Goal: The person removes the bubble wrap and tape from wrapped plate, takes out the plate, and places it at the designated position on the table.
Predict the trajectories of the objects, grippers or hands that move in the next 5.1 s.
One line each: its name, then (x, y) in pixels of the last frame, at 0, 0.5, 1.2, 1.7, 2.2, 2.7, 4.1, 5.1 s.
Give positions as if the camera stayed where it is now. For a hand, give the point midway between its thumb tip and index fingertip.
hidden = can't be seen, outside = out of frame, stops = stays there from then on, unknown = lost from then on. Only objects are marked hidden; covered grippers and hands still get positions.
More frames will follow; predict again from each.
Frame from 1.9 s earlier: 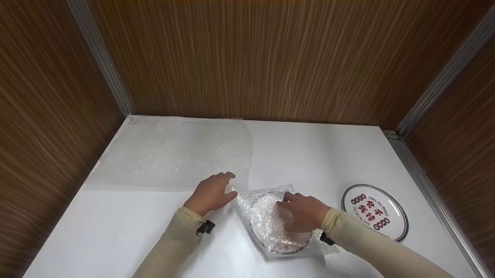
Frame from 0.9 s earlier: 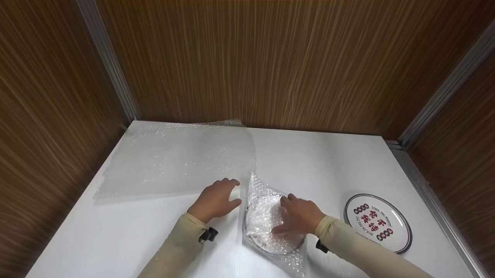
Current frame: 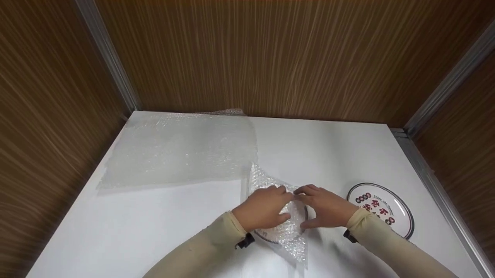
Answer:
left hand: (295, 205) (303, 215) (306, 210) (306, 204) (298, 201) (297, 196) (305, 218) (270, 181)
right hand: (300, 210) (299, 211) (301, 199) (303, 200) (304, 200) (305, 202) (306, 199) (297, 193)

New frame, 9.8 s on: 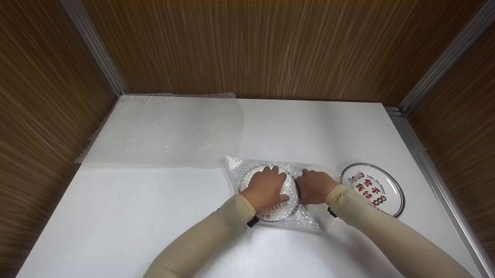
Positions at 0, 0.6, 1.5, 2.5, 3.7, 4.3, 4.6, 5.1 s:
clear bubble wrap sheet: (277, 194) (277, 194) (272, 194) (263, 193) (264, 194) stops
left hand: (289, 187) (287, 185) (244, 172) (198, 204) (199, 207) (199, 206) (199, 201) (236, 182)
right hand: (304, 195) (309, 195) (310, 195) (310, 192) (310, 186) (302, 182) (302, 180) (293, 161)

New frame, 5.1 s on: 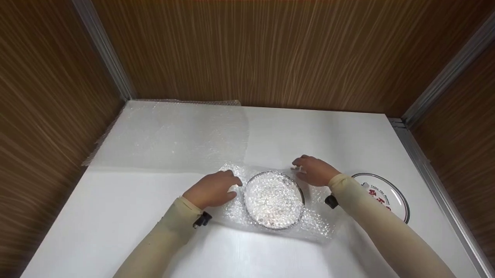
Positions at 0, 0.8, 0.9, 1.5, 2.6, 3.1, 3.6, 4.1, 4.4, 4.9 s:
clear bubble wrap sheet: (272, 202) (273, 197) (274, 193) (276, 189) (280, 193) (280, 207) (279, 210) (274, 208) stops
plate with orange sunburst pattern: (274, 201) (275, 195) (277, 191) (279, 187) stops
left hand: (242, 189) (250, 189) (251, 188) (256, 184) (262, 185) (258, 195) (244, 177) (201, 198) (195, 204) (199, 188)
right hand: (298, 169) (298, 166) (298, 162) (283, 163) (295, 221) (294, 273) (292, 274) (288, 244) stops

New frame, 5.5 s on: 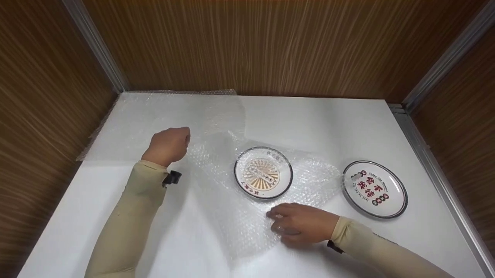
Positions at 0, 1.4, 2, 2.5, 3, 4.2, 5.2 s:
left hand: (190, 142) (224, 177) (224, 185) stops
right hand: (280, 232) (265, 229) (269, 229) (268, 204) (266, 198) (298, 165) (304, 176)

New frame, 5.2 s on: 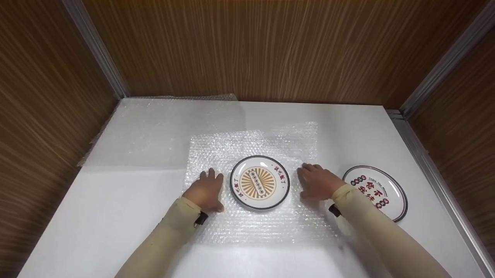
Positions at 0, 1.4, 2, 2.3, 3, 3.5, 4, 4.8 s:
right hand: (304, 181) (306, 189) (306, 180) (289, 181) (272, 191) (270, 181) (285, 175) (285, 175)

